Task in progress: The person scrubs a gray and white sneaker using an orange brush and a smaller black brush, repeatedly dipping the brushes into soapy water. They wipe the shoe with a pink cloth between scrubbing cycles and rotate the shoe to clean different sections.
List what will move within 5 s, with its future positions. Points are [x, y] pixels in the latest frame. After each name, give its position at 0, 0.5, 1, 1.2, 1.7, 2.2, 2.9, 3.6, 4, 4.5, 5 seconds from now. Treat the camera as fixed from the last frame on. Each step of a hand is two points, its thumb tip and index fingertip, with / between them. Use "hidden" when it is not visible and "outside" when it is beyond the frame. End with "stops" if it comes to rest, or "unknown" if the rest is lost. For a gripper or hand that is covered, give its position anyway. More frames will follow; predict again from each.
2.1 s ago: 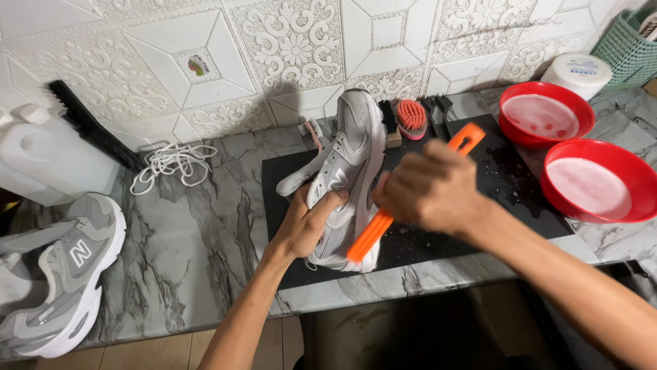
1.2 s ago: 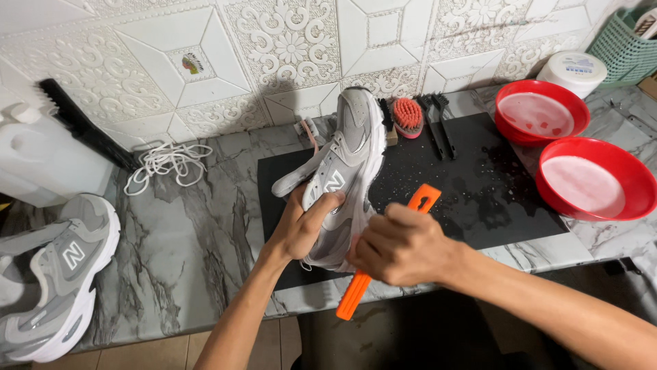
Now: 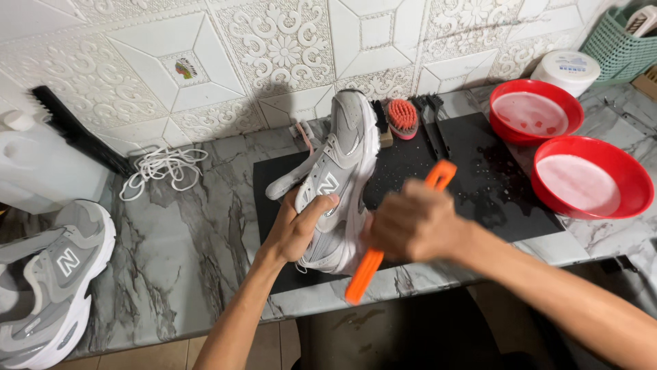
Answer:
long orange brush: [400, 232] [398, 245] [421, 181] [408, 216] [482, 162] [488, 205] stops
pink cloth: hidden hidden hidden hidden outside outside [596, 270] [421, 250] [373, 242] [365, 263] [366, 244]
left hand: [330, 204]/[338, 186] [336, 204]/[345, 190] [337, 207]/[346, 180] [337, 210]/[344, 189] [333, 201]/[343, 193] [328, 199]/[333, 178] [325, 204]/[331, 179] [331, 210]/[339, 190] [329, 209]/[319, 159] [325, 212]/[332, 179] [329, 216]/[330, 175]
right hand: [372, 230]/[394, 241] [371, 236]/[391, 252] [402, 166]/[426, 190] [384, 195]/[410, 220] [483, 183]/[482, 168] [559, 217]/[560, 206] [594, 272]/[597, 246] [399, 290]/[405, 265] [369, 269]/[374, 253] [380, 288]/[371, 280] [378, 270]/[368, 262]

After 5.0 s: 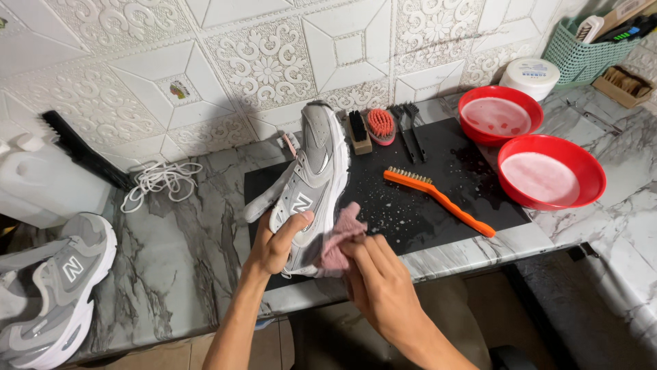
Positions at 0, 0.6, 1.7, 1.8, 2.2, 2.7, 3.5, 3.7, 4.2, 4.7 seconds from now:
gray and white sneaker: [312, 192] [305, 192] [320, 201] [313, 200] [322, 199] [320, 197] [307, 197] [315, 198] [292, 195] [295, 200]
pink cloth: [341, 241] [351, 242] [369, 150] [351, 156] [365, 128] [357, 154] [337, 213] [346, 116] [319, 237] [354, 267]
left hand: [308, 217]/[309, 180] [303, 216]/[304, 221] [304, 239]/[309, 210] [305, 235]/[313, 209] [307, 251]/[320, 238] [307, 243]/[318, 231] [297, 230]/[306, 212] [299, 233]/[310, 215] [285, 231]/[276, 242] [288, 237]/[294, 211]
right hand: [352, 264]/[343, 257] [370, 262]/[352, 243] [364, 180]/[353, 159] [352, 193]/[333, 182] [370, 153]/[355, 137] [362, 180]/[351, 163] [353, 229]/[332, 214] [363, 134]/[341, 108] [344, 262]/[312, 246] [373, 267]/[349, 256]

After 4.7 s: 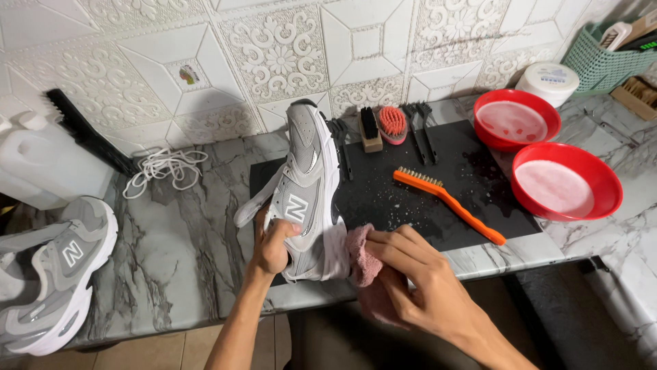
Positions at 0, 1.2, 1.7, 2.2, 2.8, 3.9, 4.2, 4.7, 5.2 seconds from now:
gray and white sneaker: [306, 193] [311, 192] [308, 189] [308, 189] [308, 195] [303, 194] [290, 195] [312, 189] [322, 191]
pink cloth: [368, 268] [384, 264] [526, 284] outside outside stops
small black brush: [427, 132] [427, 132] [427, 132] [427, 132] [431, 115] [580, 114] [581, 178] [474, 183] [384, 189]
left hand: [296, 231]/[304, 205] [299, 230]/[298, 224] [301, 224]/[308, 192] [313, 219]/[309, 198] [312, 219]/[315, 214] [307, 224]/[307, 215] [283, 230]/[290, 226] [305, 229]/[315, 225] [320, 228]/[290, 233]
right hand: [385, 269]/[361, 255] [383, 272]/[366, 251] [563, 286]/[566, 249] [652, 217]/[654, 189] [416, 141]/[429, 145] [594, 125]/[596, 126] [590, 189]/[589, 186] [508, 206]/[470, 187] [380, 230]/[368, 225]

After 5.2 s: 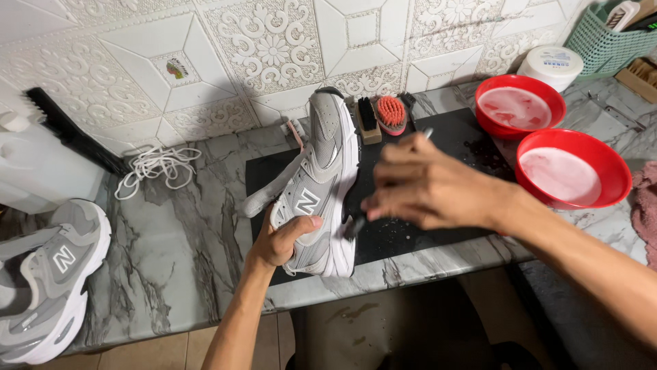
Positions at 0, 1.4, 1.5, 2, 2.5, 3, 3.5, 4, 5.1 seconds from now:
small black brush: [385, 187] [384, 187] [380, 206] [373, 227] [368, 232] [362, 246] [374, 240] [381, 210] [421, 113]
left hand: [319, 227]/[287, 234] [318, 223]/[317, 175] [319, 223]/[319, 180] [321, 213]/[327, 190] [321, 209]/[323, 217] [322, 220]/[328, 224] [317, 210]/[326, 208] [309, 214]/[316, 192] [314, 212]/[313, 196]
right hand: [381, 228]/[369, 223] [378, 223]/[369, 217] [378, 248]/[364, 240] [369, 268]/[373, 261] [358, 269]/[365, 263] [357, 275]/[352, 263] [376, 269]/[369, 265] [374, 237]/[387, 233] [420, 125]/[421, 125]

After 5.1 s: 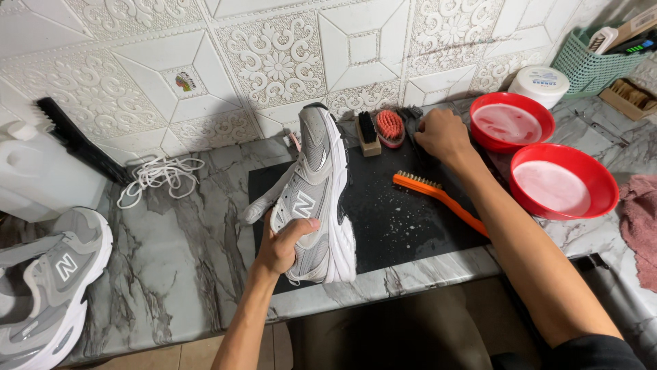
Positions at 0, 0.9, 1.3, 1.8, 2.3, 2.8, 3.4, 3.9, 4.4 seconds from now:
long orange brush: [445, 198] [452, 199] [573, 153] [594, 187] [425, 228] [409, 198] [389, 232] [398, 225] [509, 112]
left hand: [318, 220]/[318, 204] [318, 217]/[316, 217] [315, 226]/[305, 183] [320, 232]/[312, 189] [328, 218]/[324, 173] [322, 225]/[327, 191] [326, 224]/[334, 192] [327, 222]/[334, 187] [336, 260]/[333, 235]
right hand: [418, 139]/[419, 139] [449, 211]/[468, 214] [590, 163]/[583, 154] [609, 195]/[612, 192] [384, 212]/[425, 228] [389, 178]/[405, 201] [365, 220]/[379, 236] [378, 207]/[389, 228] [519, 135]/[530, 114]

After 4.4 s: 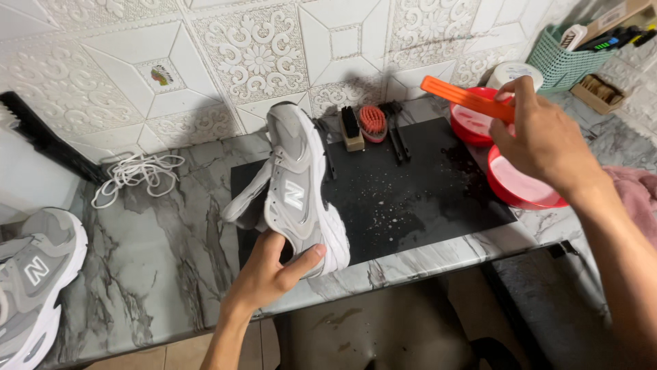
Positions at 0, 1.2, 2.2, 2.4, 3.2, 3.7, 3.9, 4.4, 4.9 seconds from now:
gray and white sneaker: [300, 191] [294, 176] [329, 187] [328, 189] [341, 192] [343, 193] [335, 198] [328, 198] [334, 197]
long orange brush: [488, 106] [568, 174] [428, 209] [411, 239] [428, 240] [429, 238] [443, 218] [443, 224] [449, 215]
left hand: [321, 254]/[317, 230] [319, 224]/[316, 231] [348, 234]/[338, 240] [346, 240]/[342, 244] [366, 244]/[358, 251] [367, 254]/[358, 250] [359, 240]/[349, 226] [362, 234]/[353, 221] [358, 242]/[351, 229]
right hand: [497, 128]/[507, 108] [574, 190]/[575, 184] [388, 192]/[427, 210] [371, 229]/[403, 247] [395, 226]/[418, 250] [398, 216]/[422, 244] [425, 187]/[443, 221] [424, 199]/[434, 227] [433, 186]/[447, 216]

